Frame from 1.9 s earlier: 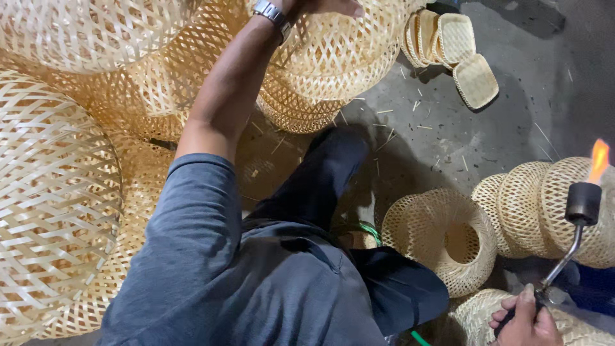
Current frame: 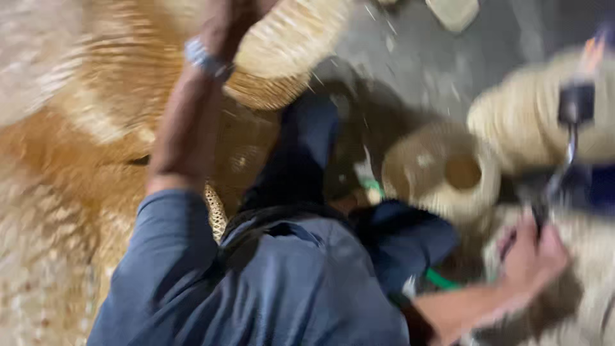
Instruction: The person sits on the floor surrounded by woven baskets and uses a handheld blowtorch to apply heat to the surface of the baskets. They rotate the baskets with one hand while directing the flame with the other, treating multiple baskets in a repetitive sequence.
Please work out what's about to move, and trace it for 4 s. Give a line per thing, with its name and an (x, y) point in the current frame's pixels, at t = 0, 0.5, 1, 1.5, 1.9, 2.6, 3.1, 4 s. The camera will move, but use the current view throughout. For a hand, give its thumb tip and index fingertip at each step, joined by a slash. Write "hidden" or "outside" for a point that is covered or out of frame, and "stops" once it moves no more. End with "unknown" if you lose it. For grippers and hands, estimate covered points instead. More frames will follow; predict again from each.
handheld gas blowtorch: (562, 173) (519, 205) (477, 212) (479, 228) (494, 232) (519, 250) (536, 254) (494, 252)
round woven bamboo basket: (442, 175) (442, 175) (442, 175) (440, 179) (439, 190) (438, 207) (428, 196) (442, 181)
right hand: (527, 216)/(514, 224) (495, 229)/(488, 239) (466, 231)/(467, 242) (464, 243)/(465, 259) (477, 246)/(471, 258) (492, 277)/(486, 279) (509, 290)/(500, 294) (479, 275)/(475, 286)

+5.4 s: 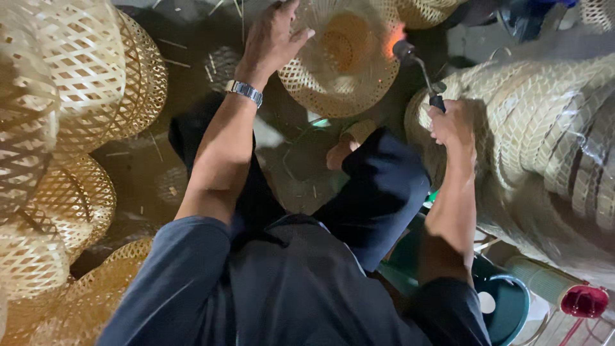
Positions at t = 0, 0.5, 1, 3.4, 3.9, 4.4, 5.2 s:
handheld gas blowtorch: (425, 75) (416, 35) (398, 0) (405, 87) (424, 97) (434, 91) (425, 38)
right hand: (429, 109)/(432, 118) (415, 63)/(431, 69) (398, 31)/(414, 45) (410, 116)/(427, 118) (436, 126)/(442, 136) (437, 118)/(440, 130) (427, 66)/(434, 79)

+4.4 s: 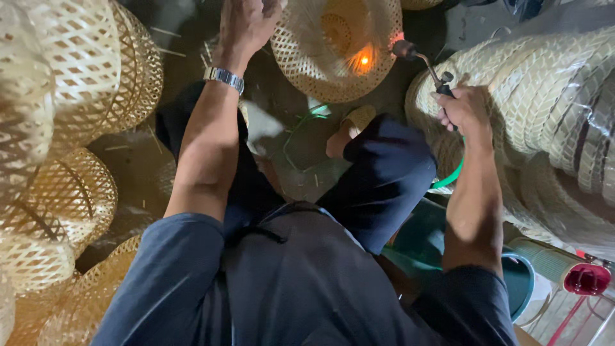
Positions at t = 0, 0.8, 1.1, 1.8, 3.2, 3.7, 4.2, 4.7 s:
handheld gas blowtorch: (430, 67) (416, 11) outside (409, 3) (399, 3) (349, 65) (386, 33) (394, 41)
round woven bamboo basket: (336, 37) (328, 32) (322, 31) (321, 30) (325, 35) (330, 33) (334, 30) (339, 29)
left hand: (280, 1)/outside (283, 12)/outside (282, 14)/outside (284, 12)/outside (288, 8)/outside unknown
right hand: (434, 96)/(438, 108) (421, 41)/(428, 54) (392, 22)/(404, 36) (409, 32)/(423, 42) (398, 35)/(413, 46) (371, 90)/(384, 85) (399, 71)/(414, 71) (402, 78)/(420, 82)

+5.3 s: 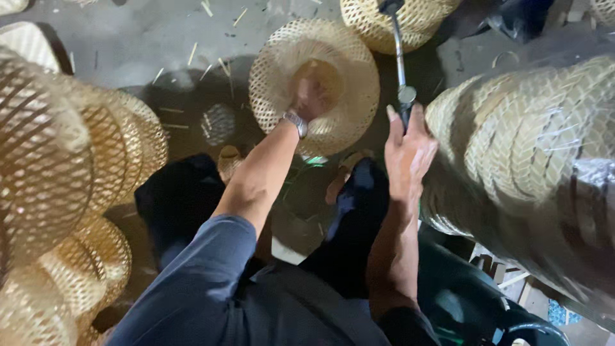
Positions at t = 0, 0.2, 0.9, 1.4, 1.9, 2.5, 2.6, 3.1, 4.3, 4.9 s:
handheld gas blowtorch: (401, 67) (394, 64) (381, 97) (371, 121) (377, 134) (381, 142) (377, 144) (364, 153) (371, 151) (359, 156)
round woven bamboo basket: (314, 86) (313, 86) (216, 15) (207, 60) (218, 34) (227, 33) (220, 27) (227, 34) (225, 41) (241, 27)
left hand: (310, 69)/(322, 69) (298, 59)/(316, 64) (197, 19)/(219, 13) (182, 24)/(208, 17) (213, 30)/(176, 14) (203, 37)/(169, 12) (183, 30)/(179, 6) (201, 33)/(150, 1) (198, 39)/(149, 10) (174, 15)/(163, 1)
right hand: (392, 108)/(406, 108) (390, 109)/(404, 100) (384, 157)/(385, 159) (378, 183)/(378, 186) (383, 192)/(384, 198) (386, 199)/(387, 209) (387, 199)/(387, 208) (380, 207)/(382, 213) (378, 207)/(378, 207) (377, 211)/(378, 214)

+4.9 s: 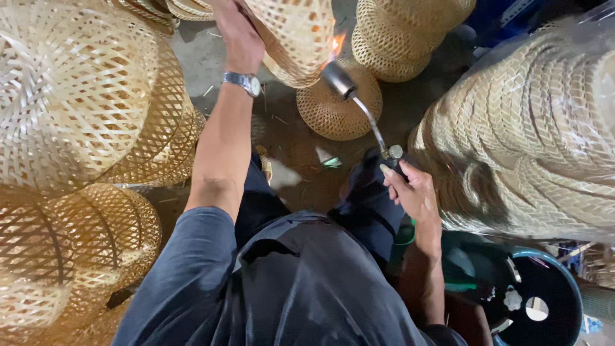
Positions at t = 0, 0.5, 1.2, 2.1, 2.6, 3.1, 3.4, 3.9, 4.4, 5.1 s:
handheld gas blowtorch: (372, 122) (373, 117) (372, 111) (370, 110) (378, 98) (391, 96) (388, 99) (395, 83) (396, 86) (390, 99)
round woven bamboo basket: (286, 24) (270, 21) (259, 34) (252, 38) (242, 37) (267, 43) (260, 29) (270, 28) (260, 20) (258, 40)
left hand: (240, 7)/outside (236, 17)/(216, 2) (238, 24)/(222, 11) (250, 32)/(231, 19) (251, 31)/(246, 21) (245, 29)/(257, 26) (258, 26)/(267, 28) (298, 49)/(286, 30) (305, 61)/(291, 25) (250, 18)/(242, 7)
right hand: (384, 169)/(384, 174) (384, 166)/(384, 174) (380, 164)/(379, 166) (377, 160)/(378, 162) (382, 150)/(382, 156) (397, 154)/(399, 162) (395, 152)/(397, 161) (404, 144)/(404, 151) (404, 149)/(407, 144) (408, 155)/(404, 155)

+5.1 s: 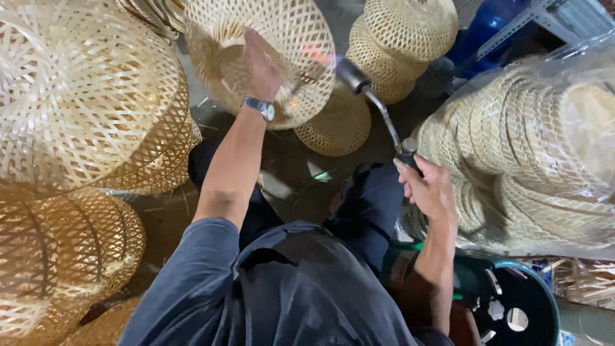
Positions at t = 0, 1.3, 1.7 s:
handheld gas blowtorch: (384, 115) (374, 124) (390, 109)
round woven bamboo basket: (259, 56) (284, 32) (269, 29)
left hand: (252, 36)/(245, 25) (232, 4)/(250, 1) (248, 17)/(256, 18)
right hand: (400, 168)/(397, 169) (394, 175)/(393, 187) (396, 166)/(396, 176)

